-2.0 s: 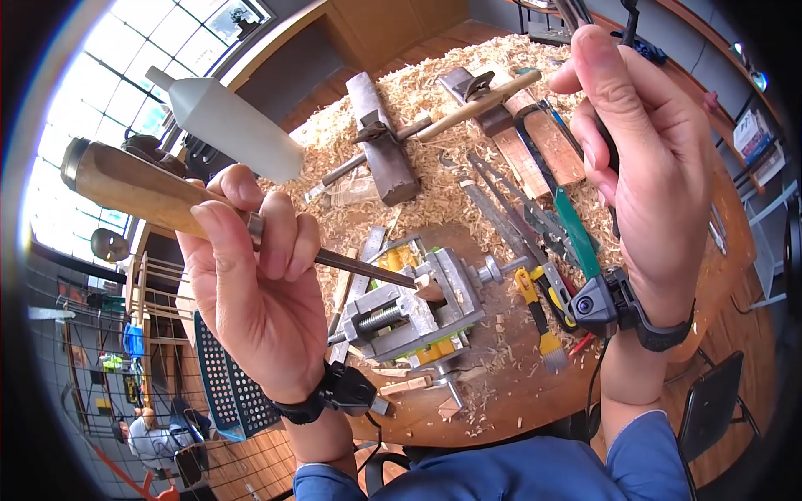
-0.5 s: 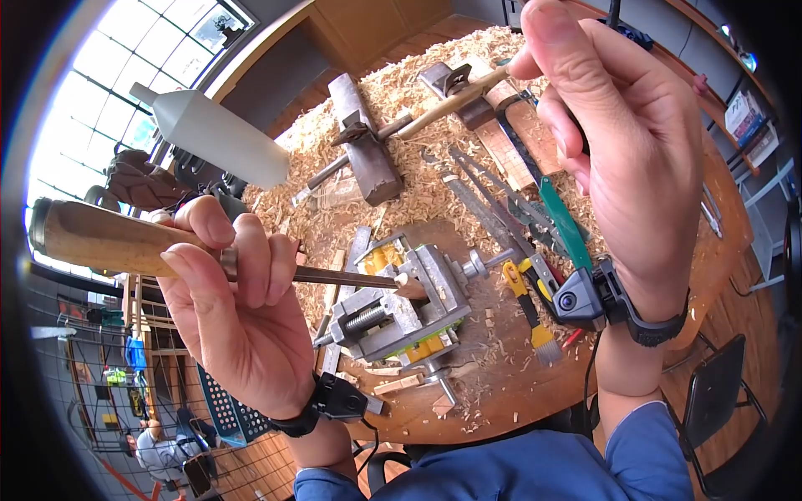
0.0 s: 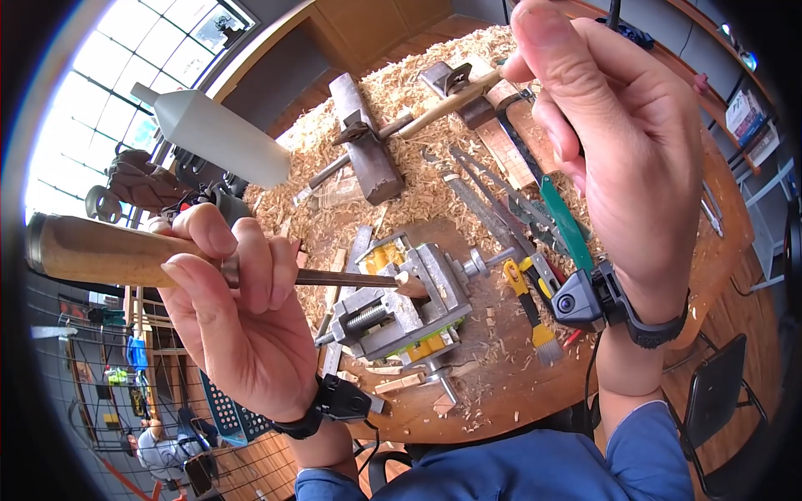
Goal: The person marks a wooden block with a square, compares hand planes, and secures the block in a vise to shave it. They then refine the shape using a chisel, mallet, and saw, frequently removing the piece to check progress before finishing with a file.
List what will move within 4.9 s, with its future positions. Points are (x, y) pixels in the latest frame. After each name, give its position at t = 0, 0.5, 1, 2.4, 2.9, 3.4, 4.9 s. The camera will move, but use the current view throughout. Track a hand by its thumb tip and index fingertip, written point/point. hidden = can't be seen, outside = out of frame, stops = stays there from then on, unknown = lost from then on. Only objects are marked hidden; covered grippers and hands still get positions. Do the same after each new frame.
wooden-handled chisel: (229, 269) (187, 290) (195, 261) (199, 270) (204, 270) (189, 276) (216, 249)
black rubber mallet: hidden outside hidden hidden hidden (734, 72) outside
left hand: (165, 264)/(176, 201) (205, 277)/(169, 225) (204, 240)/(185, 209) (196, 246)/(191, 190) (203, 246)/(192, 197) (178, 268)/(179, 182) (153, 289)/(150, 170)
right hand: (532, 24)/(515, 89) (483, 33)/(480, 97) unknown

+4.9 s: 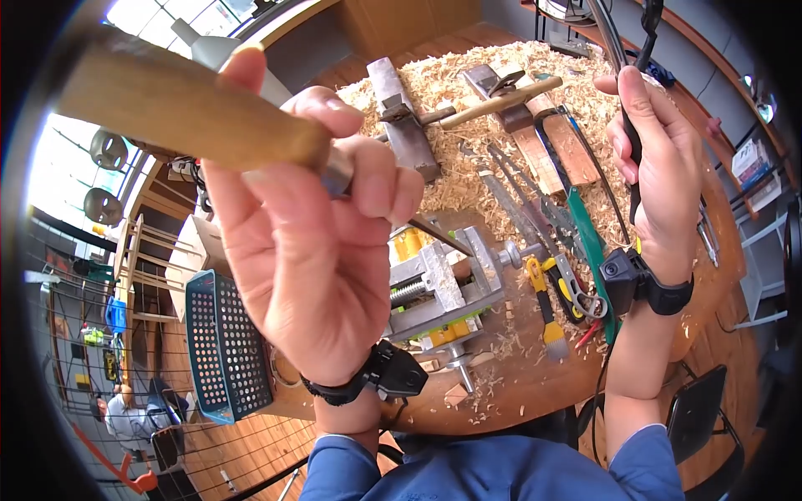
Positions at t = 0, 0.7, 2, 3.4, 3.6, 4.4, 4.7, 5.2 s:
wooden-handled chisel: (328, 168) (395, 151) (421, 165) (431, 167) (428, 167) (490, 119) (487, 120) (494, 124)
left hand: (238, 191)/(243, 63) (335, 171)/(304, 47) (411, 209)/(309, 46) (425, 212)/(304, 46) (422, 217)/(304, 46) (534, 151)/(469, 29) (526, 132)/(467, 25) (544, 149)/(491, 32)

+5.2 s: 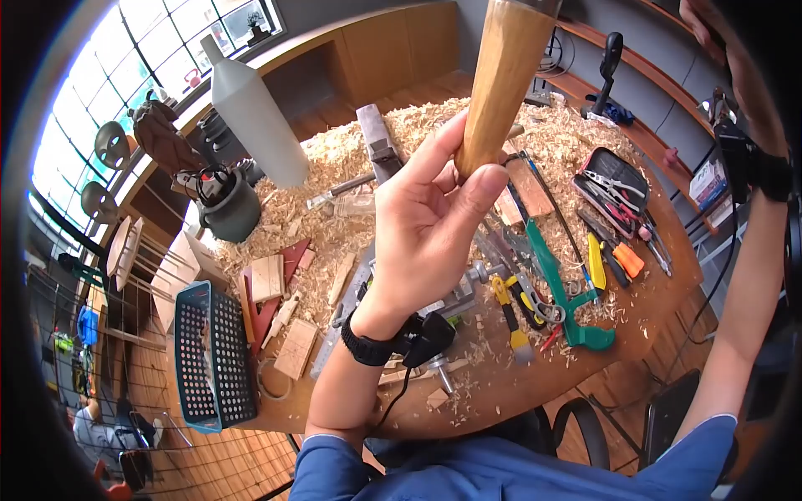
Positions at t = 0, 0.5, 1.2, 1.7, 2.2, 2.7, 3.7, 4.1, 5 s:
wooden-handled chisel: (472, 163) (471, 162) (487, 157) (412, 156) (379, 179) (390, 195) (366, 192) (375, 189) (247, 243)
black rubber mallet: hidden hidden hidden hidden hidden hidden (177, 8) (462, 85) (589, 193)
left hand: (499, 175)/(474, 108) (495, 173)/(472, 108) (509, 168)/(498, 123) (375, 135)/(405, 81) (335, 159)/(358, 109) (345, 180)/(364, 124) (366, 197)/(377, 155) (380, 196)/(389, 149) (202, 217)/(249, 168)

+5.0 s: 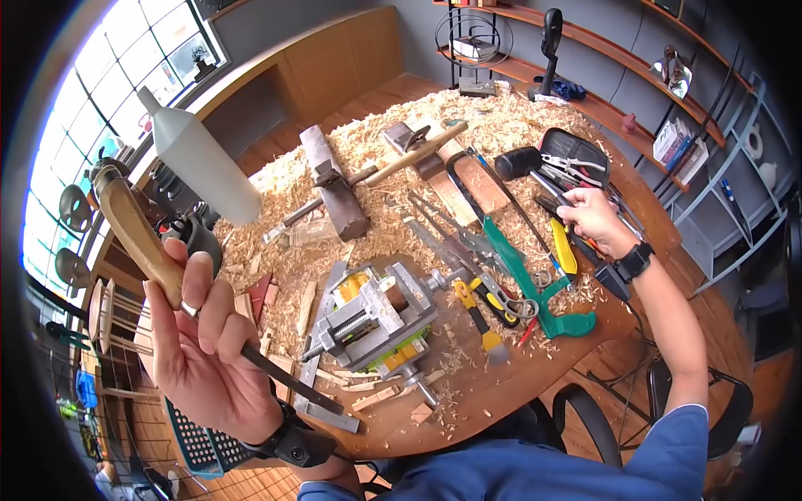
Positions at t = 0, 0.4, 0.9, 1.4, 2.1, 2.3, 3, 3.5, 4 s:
wooden-handled chisel: (188, 304) (169, 317) (184, 309) (361, 264) (428, 175) (386, 211) (377, 224) (371, 242) (367, 266)
black rubber mallet: (541, 179) (539, 197) (539, 195) (538, 197) stops
left hand: (146, 287)/(174, 234) (127, 302)/(151, 243) (142, 291)/(170, 233) (367, 280)/(364, 230) (308, 357)/(294, 335) (316, 368)/(304, 348) (319, 359)/(306, 349) (304, 345)/(307, 350) (299, 346)/(292, 324)
right hand: (558, 210)/(557, 209) (557, 221)/(563, 221) (558, 214)/(567, 210) (463, 288)/(416, 168) (421, 253)/(425, 248) (397, 276)/(394, 266) (390, 282)/(394, 275) (395, 304)/(397, 294) (396, 311)/(401, 298)

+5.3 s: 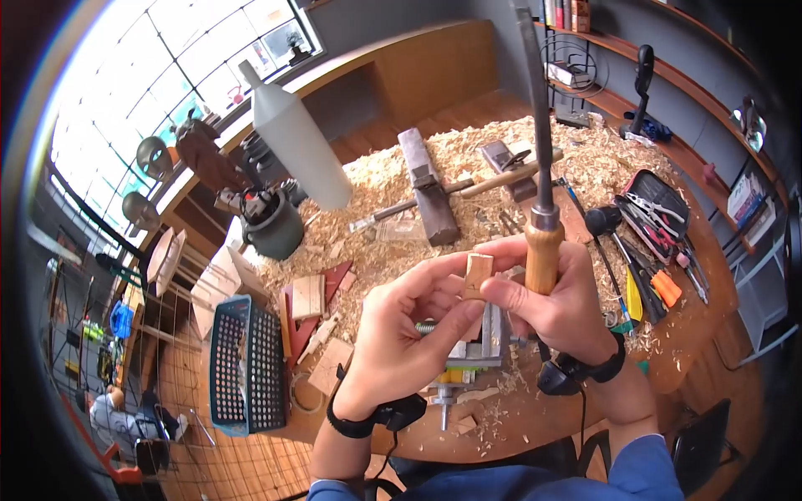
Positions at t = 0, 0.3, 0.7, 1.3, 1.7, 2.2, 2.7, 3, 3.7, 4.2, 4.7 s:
wooden-handled chisel: (544, 218) (576, 217) (555, 218) (561, 223) (564, 226) (570, 233) (573, 236) (564, 233) (566, 244) stops
small wooden block: (476, 277) (486, 273) (465, 288) (465, 273) (466, 281) (465, 274) (461, 266) (466, 275) (458, 302) stops
left hand: (474, 307)/(470, 260) (483, 298)/(478, 239) (461, 295)/(461, 272) (462, 299)/(460, 291) (458, 301)/(459, 293) (463, 323)/(457, 311) (459, 316)/(468, 307) (462, 305)/(454, 283) (458, 317)/(454, 285) (455, 313)/(458, 284) (451, 315)/(457, 285)
right hand: (481, 286)/(477, 264) (500, 290)/(492, 250) (478, 293)/(473, 272) (481, 297)/(478, 281) (479, 303)/(484, 283) (478, 309)/(479, 261) (483, 301)/(474, 259) (474, 291)/(472, 265) (469, 305)/(472, 272) stops

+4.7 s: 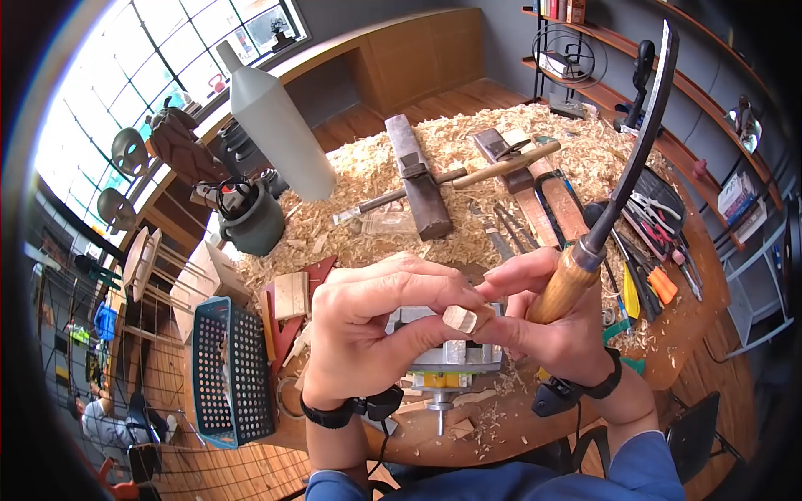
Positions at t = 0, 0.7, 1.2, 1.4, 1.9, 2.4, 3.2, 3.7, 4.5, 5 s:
wooden-handled chisel: (588, 254) (589, 249) (594, 259) (594, 261) (586, 258) (584, 256) (569, 267) (569, 258) (562, 256) (560, 251)
small wooden block: (467, 318) (476, 301) (488, 302) (487, 299) (484, 300) (483, 299) (478, 311) (475, 294) (472, 301) (470, 293)
left hand: (460, 330)/(469, 299) (468, 332)/(472, 271) (452, 320)/(476, 258) (449, 316)/(479, 256) (447, 309)/(485, 250) (441, 310)/(481, 251) (458, 329)/(490, 279) (441, 283)/(468, 245) (432, 269)/(452, 249) (477, 452)/(446, 486)
right hand: (477, 324)/(485, 282) (474, 329)/(499, 285) (477, 334)/(501, 283) (477, 333)/(505, 289) (474, 335)/(501, 289) (474, 335)/(498, 290) (467, 340)/(485, 299) (465, 326)/(478, 304) (495, 309)/(471, 300) (493, 304)/(470, 294)

